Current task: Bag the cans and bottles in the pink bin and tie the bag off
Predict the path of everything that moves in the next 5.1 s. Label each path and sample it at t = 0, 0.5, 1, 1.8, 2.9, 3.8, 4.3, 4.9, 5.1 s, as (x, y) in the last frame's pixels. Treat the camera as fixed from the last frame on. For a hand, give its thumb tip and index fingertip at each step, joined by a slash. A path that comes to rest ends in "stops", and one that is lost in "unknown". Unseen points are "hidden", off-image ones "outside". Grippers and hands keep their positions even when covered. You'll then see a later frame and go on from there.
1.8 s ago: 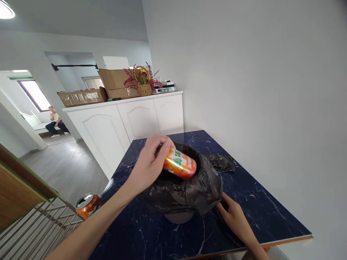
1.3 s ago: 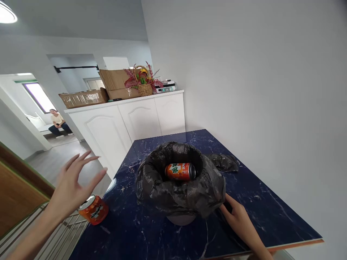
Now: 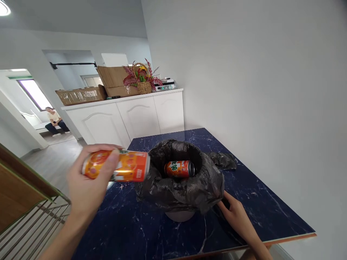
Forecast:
orange Mirinda can: (117, 165) (168, 163) stops
black trash bag with cans and bottles: (181, 178) (181, 178) (181, 178) (181, 178) (181, 178) (180, 176) (177, 178) (172, 162) (175, 154)
left hand: (117, 150)/(113, 151) (145, 147)/(147, 130) (138, 180)/(137, 169) (140, 190)/(138, 180) (138, 191)/(138, 181) (139, 197)/(139, 186) (135, 194)/(154, 198) (132, 151)/(125, 151) (134, 138)/(126, 139)
right hand: (215, 197)/(210, 194) (215, 195)/(211, 194) (215, 196)/(211, 194) (218, 200)/(215, 197) (216, 198)/(213, 195) (207, 197)/(206, 199) (214, 159)/(205, 170) (209, 129)/(222, 131) (213, 121)/(224, 121)

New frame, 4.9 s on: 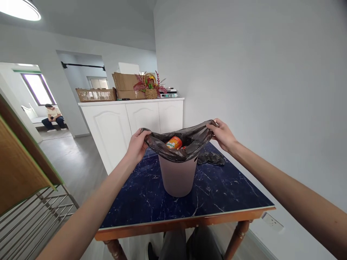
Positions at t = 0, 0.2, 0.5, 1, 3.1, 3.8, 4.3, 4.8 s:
black trash bag with cans and bottles: (178, 144) (180, 139) (180, 137) (182, 137) (129, 183) (147, 210) (156, 208) (165, 205)
left hand: (153, 132)/(147, 133) (154, 124)/(149, 125) (157, 117)/(152, 117) (163, 116)/(157, 116) unknown
right hand: (203, 124)/(212, 126) (207, 119)/(213, 120) (203, 118)/(209, 116) (206, 121)/(211, 117) (187, 153)/(188, 153) (203, 179)/(206, 188) (185, 165)/(191, 179) (204, 224)/(206, 185)

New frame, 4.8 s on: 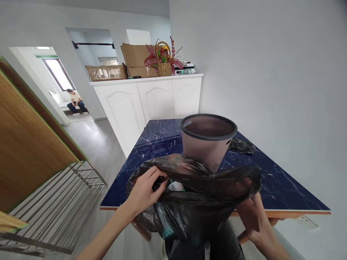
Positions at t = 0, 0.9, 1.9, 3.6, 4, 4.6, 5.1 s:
black trash bag with cans and bottles: (187, 199) (159, 207) (168, 202) (166, 203) (171, 205) (168, 211) (170, 210)
left hand: (164, 181)/(168, 179) (136, 174)/(145, 155) (147, 166)/(148, 176) (174, 213)/(157, 168) (163, 199)/(149, 167) (151, 189)/(154, 195) (162, 193)/(166, 191)
right hand: (239, 226)/(236, 176) (135, 194)/(130, 194) (191, 150)/(175, 156) unknown

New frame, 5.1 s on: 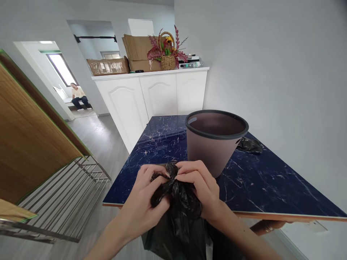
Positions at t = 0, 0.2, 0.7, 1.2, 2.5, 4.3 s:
black trash bag with cans and bottles: (175, 213) (173, 213) (170, 205) (169, 202) hidden (281, 160)
left hand: (165, 193)/(169, 191) (167, 168)/(177, 173) (146, 160)/(153, 163) (137, 166)/(144, 170) (162, 170)/(162, 171) (165, 174)/(164, 173)
right hand: (182, 180)/(175, 181) (177, 172)/(173, 178) (186, 195)/(181, 185) (185, 195)/(183, 180) unknown

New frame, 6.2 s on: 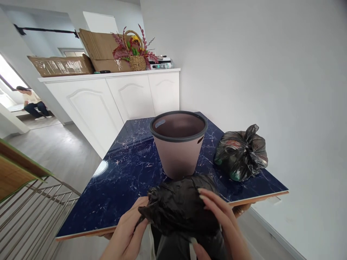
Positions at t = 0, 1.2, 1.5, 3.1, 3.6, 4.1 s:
empty black trash bag: (182, 209) (159, 210) (169, 223) (67, 192) (190, 117) (188, 142)
left hand: (146, 216)/(156, 209) (175, 235)/(180, 215) (141, 196)/(142, 204) unknown
right hand: (197, 229)/(201, 191) (195, 216)/(194, 240) (203, 206)/(205, 229) (114, 115)/(122, 96) (174, 115)/(168, 107) (159, 134)/(166, 136)

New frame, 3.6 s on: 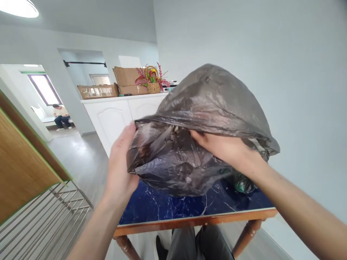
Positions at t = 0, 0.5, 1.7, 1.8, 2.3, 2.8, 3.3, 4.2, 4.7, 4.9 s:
empty black trash bag: (201, 134) (198, 150) (187, 153) (187, 153) (189, 153) (195, 139) (217, 131) stops
pink plastic bin: (190, 154) (190, 154) (190, 154) (190, 154) (189, 158) (195, 146) (216, 138) stops
left hand: (136, 122)/(143, 124) (152, 136)/(157, 141) (162, 147)/(163, 147) (162, 148)/(161, 139) (178, 186)/(167, 155) (162, 191)/(157, 174) (161, 191)/(157, 176) (162, 193)/(161, 180) stops
right hand: (191, 131)/(186, 126) (176, 144)/(180, 146) (203, 125)/(193, 133) (207, 126)/(197, 130) (196, 159)/(198, 134) (194, 141)/(197, 136) (215, 129)/(219, 123) (201, 185)/(199, 187) stops

